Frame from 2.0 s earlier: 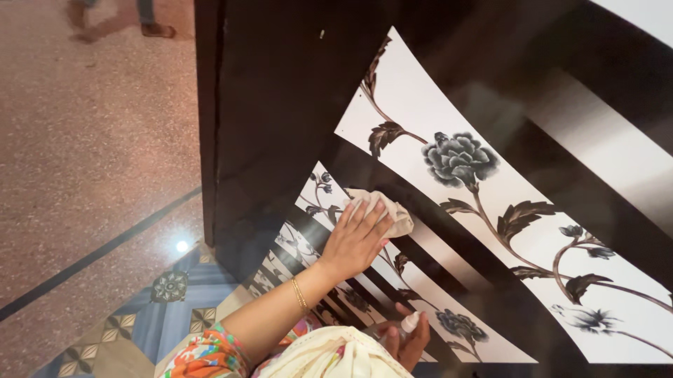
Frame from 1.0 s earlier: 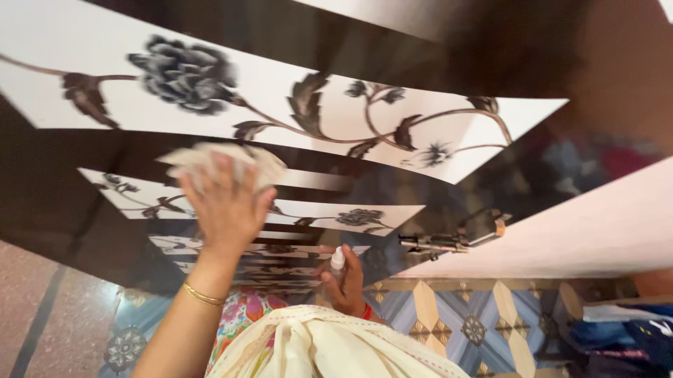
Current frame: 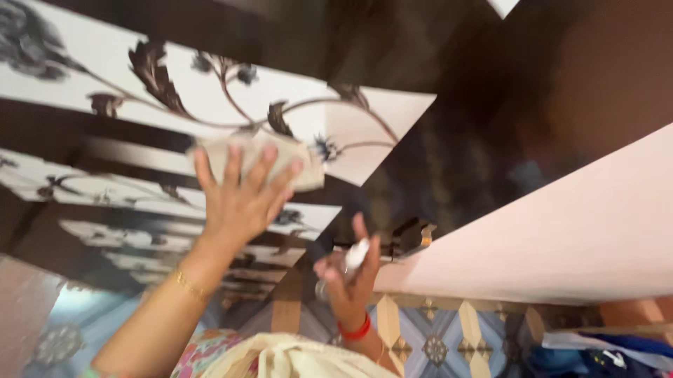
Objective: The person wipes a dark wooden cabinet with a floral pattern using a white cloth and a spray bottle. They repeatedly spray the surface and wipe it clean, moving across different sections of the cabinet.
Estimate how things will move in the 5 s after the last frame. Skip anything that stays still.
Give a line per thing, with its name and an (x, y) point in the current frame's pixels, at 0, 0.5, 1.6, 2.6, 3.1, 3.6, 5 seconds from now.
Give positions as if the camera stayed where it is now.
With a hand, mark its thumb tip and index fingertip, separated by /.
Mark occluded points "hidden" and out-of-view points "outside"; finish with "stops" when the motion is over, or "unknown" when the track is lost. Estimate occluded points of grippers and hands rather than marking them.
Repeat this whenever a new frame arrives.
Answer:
white cloth: (258, 164) (268, 138) (265, 185) (308, 160) (354, 186) (346, 194) (312, 157)
small clear spray bottle: (345, 268) (333, 250) (357, 279) (352, 290) (352, 292) (360, 292) (363, 290)
left hand: (285, 188)/(291, 162) (290, 169)/(300, 139) (278, 215)/(294, 196) (312, 191)/(336, 173) (335, 206)/(373, 197) (328, 211)/(363, 200) (308, 183)/(331, 163)
right hand: (330, 266)/(375, 233) (323, 243)/(371, 209) (359, 272)/(419, 268) (352, 285)/(409, 278) (354, 287)/(412, 281) (359, 289)/(419, 285) (362, 285)/(419, 276)

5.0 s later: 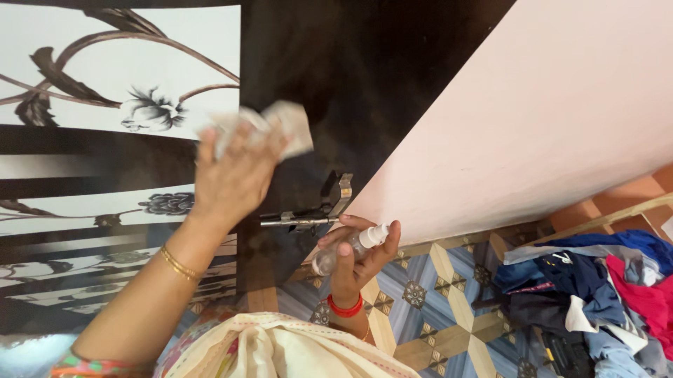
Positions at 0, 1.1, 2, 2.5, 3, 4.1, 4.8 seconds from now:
white cloth: (261, 131) (262, 116) (109, 155) outside outside (154, 211) (81, 210)
small clear spray bottle: (347, 250) (362, 137) (368, 153) (318, 179) (306, 177) (319, 188) (311, 190)
left hand: (265, 160)/(283, 132) (281, 147)/(286, 114) (168, 166)/(124, 132) (77, 180)/outside (36, 192)/outside (180, 222)/(183, 196) (144, 216)/(114, 190)
right hand: (345, 245)/(397, 222) (363, 128)/(409, 86) (370, 142)/(411, 105) (321, 172)/(361, 127) (306, 175)/(351, 132) (318, 192)/(365, 152) (309, 190)/(348, 150)

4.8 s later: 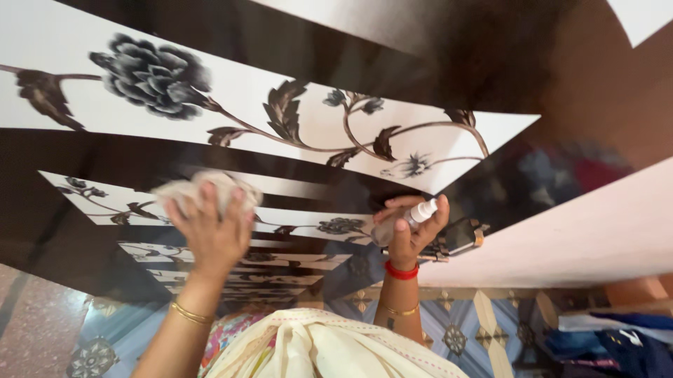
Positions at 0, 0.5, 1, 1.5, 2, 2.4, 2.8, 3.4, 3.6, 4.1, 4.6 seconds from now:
white cloth: (207, 195) (220, 196) (165, 185) (198, 137) (246, 141) (280, 155) (282, 176) (276, 145) (232, 138) (216, 155) (202, 146)
left hand: (249, 210)/(237, 185) (266, 212)/(250, 184) (231, 202)/(197, 173) (262, 168)/(238, 126) (284, 170)/(280, 137) (319, 183)/(317, 148) (323, 191)/(318, 157) (319, 179)/(311, 143) (288, 160)/(271, 113) (274, 178)/(255, 142) (249, 167)/(230, 129)

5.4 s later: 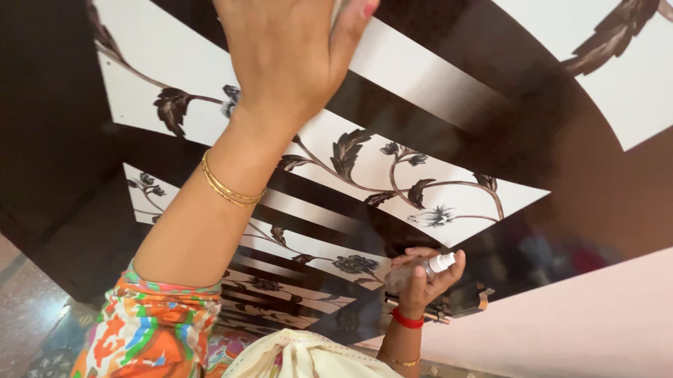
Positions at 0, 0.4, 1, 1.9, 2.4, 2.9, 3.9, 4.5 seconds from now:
white cloth: (316, 85) (363, 8) (276, 108) (273, 128) (239, 171) (242, 154) (262, 137) (297, 146)
small clear spray bottle: (417, 271) (418, 269) (417, 270) (417, 271) (418, 264) (393, 253) (390, 256) (386, 257)
right hand: (420, 268)/(461, 249) (421, 266)/(461, 248) (420, 267)/(463, 250) (417, 265)/(458, 248) (417, 259)/(461, 243) (386, 252)/(429, 227) (383, 255)/(423, 229) (380, 254)/(421, 230)

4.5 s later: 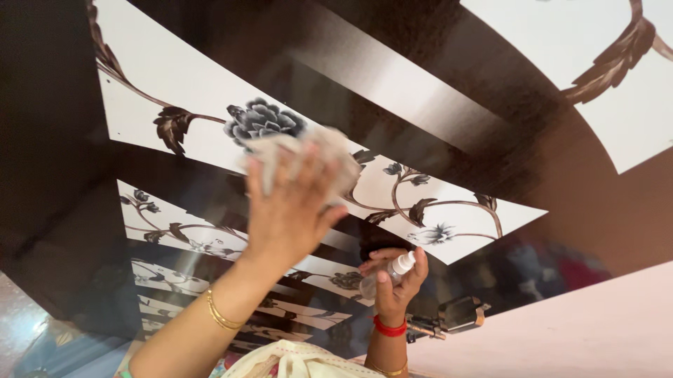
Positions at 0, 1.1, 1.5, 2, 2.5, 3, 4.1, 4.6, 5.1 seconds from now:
white cloth: (302, 166) (157, 76) (194, 124) (197, 157) (253, 112) (189, 166) (428, 77) (575, 43) (670, 101)
small clear spray bottle: (387, 274) (391, 275) (391, 274) (393, 277) (391, 278) (389, 279) (394, 281) (429, 286) (429, 295)
left hand: (345, 205)/(330, 151) (249, 134)/(170, 63) (276, 160)/(209, 98) (274, 185)/(214, 129) (319, 164)/(274, 95) (263, 196)/(208, 149) (446, 131)/(455, 61) (530, 138)/(634, 64) (592, 163)/outside
right hand: (381, 271)/(422, 247) (384, 271)/(423, 247) (387, 271)/(426, 246) (384, 276)/(424, 251) (383, 275)/(423, 250) (380, 278)/(419, 253) (378, 284)/(412, 258) (415, 284)/(462, 265) (420, 294)/(468, 274)

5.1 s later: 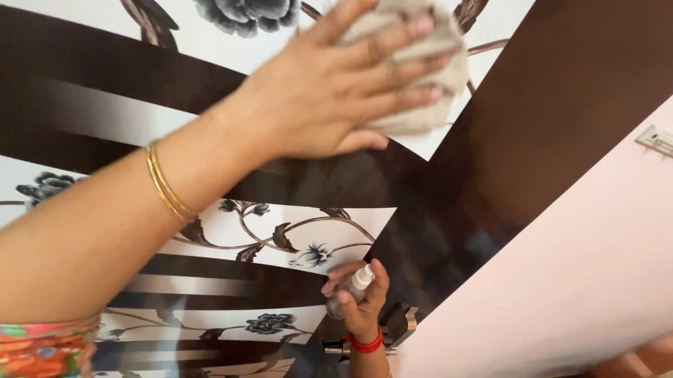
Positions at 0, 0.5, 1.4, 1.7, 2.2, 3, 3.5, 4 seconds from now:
white cloth: (410, 63) (469, 69) (260, 199) (228, 271) (250, 274) (207, 235) (177, 235) (166, 222)
left hand: (393, 127)/(450, 55) (426, 126)/(485, 60) (286, 230)/(295, 194) (199, 277)/(232, 246) (218, 277)/(252, 245) (256, 255)/(220, 219) (217, 248)/(189, 216) (214, 236)/(187, 201)
right hand: (344, 293)/(378, 258) (341, 297)/(374, 263) (331, 298)/(359, 264) (332, 297)/(364, 266) (333, 296)/(364, 265) (331, 302)/(362, 270) (352, 288)/(386, 262) (354, 298)/(385, 267)

